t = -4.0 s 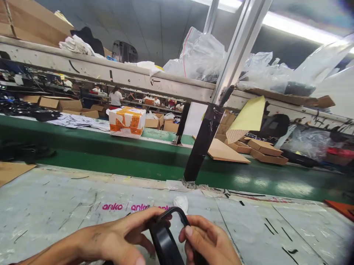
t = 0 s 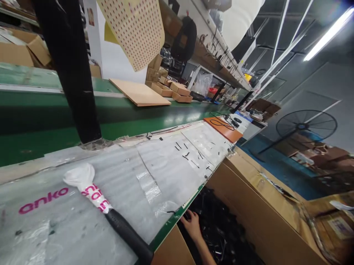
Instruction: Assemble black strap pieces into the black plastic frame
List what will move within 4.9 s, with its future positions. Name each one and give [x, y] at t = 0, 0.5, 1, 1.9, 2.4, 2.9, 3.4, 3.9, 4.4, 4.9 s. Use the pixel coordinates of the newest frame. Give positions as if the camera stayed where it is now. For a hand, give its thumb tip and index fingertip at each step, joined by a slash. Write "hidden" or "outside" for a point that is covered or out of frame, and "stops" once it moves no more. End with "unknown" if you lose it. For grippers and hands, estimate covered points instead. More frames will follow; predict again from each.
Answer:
black U-shaped strap piece: hidden [203, 221] [169, 236] hidden outside outside hidden hidden hidden hidden
right hand: [186, 207]/[187, 209] [208, 206]/[208, 213] unknown

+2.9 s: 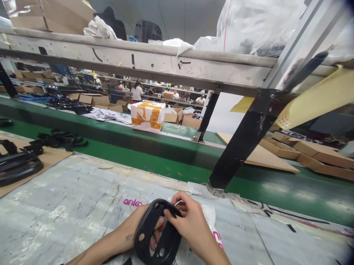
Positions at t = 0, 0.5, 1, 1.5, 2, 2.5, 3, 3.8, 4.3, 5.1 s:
black oval plastic frame: [158, 233] [157, 233] [168, 235] [162, 239] [158, 240] [156, 241] [154, 241] [152, 236] [165, 244] [180, 219]
black U-shaped strap piece: [160, 225] [153, 227] [147, 230] [140, 234] [140, 237] [136, 234] [134, 234] [145, 211] [145, 234] [161, 209]
left hand: [169, 218]/[164, 225] [164, 221]/[161, 224] [159, 203]/[163, 207] [156, 207]/[159, 212] [161, 206]/[163, 210] [158, 204]/[160, 209] [156, 204]/[161, 213] [153, 204]/[158, 204] [158, 209]/[160, 210] [151, 200]/[161, 190]
right hand: [170, 211]/[172, 209] [169, 208]/[167, 207] [178, 209]/[165, 200] [170, 210]/[157, 205] [172, 211]/[160, 203] [172, 211]/[160, 202] [169, 214]/[159, 203] [172, 214]/[162, 202] [171, 217]/[161, 208] [169, 200]/[169, 208]

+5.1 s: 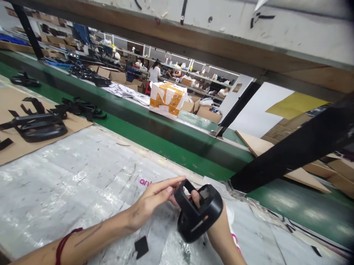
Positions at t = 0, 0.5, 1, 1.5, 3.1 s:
black oval plastic frame: [201, 213] [185, 217] [182, 231] [185, 227] outside
black U-shaped strap piece: [183, 199] [170, 195] [165, 209] [170, 207] [199, 250]
left hand: [175, 189]/[184, 179] [176, 192]/[174, 194] [177, 206]/[183, 201] [175, 203]/[177, 195] [205, 222]/[189, 230]
right hand: [191, 191]/[189, 199] [192, 198]/[190, 184] [200, 208]/[187, 195] [187, 201]/[183, 200] unknown

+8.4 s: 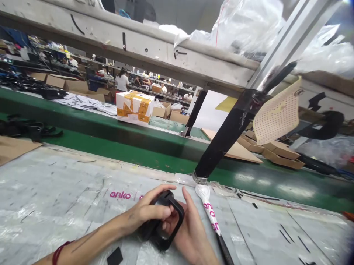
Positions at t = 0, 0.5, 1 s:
black oval plastic frame: [155, 217] [156, 219] [162, 222]
black U-shaped strap piece: [178, 225] [179, 215] [183, 222]
left hand: [170, 205]/[175, 188] [170, 208]/[175, 192] [176, 215]/[177, 197]
right hand: [181, 186]/[167, 204] [186, 191]/[183, 224] [178, 195]/[180, 219]

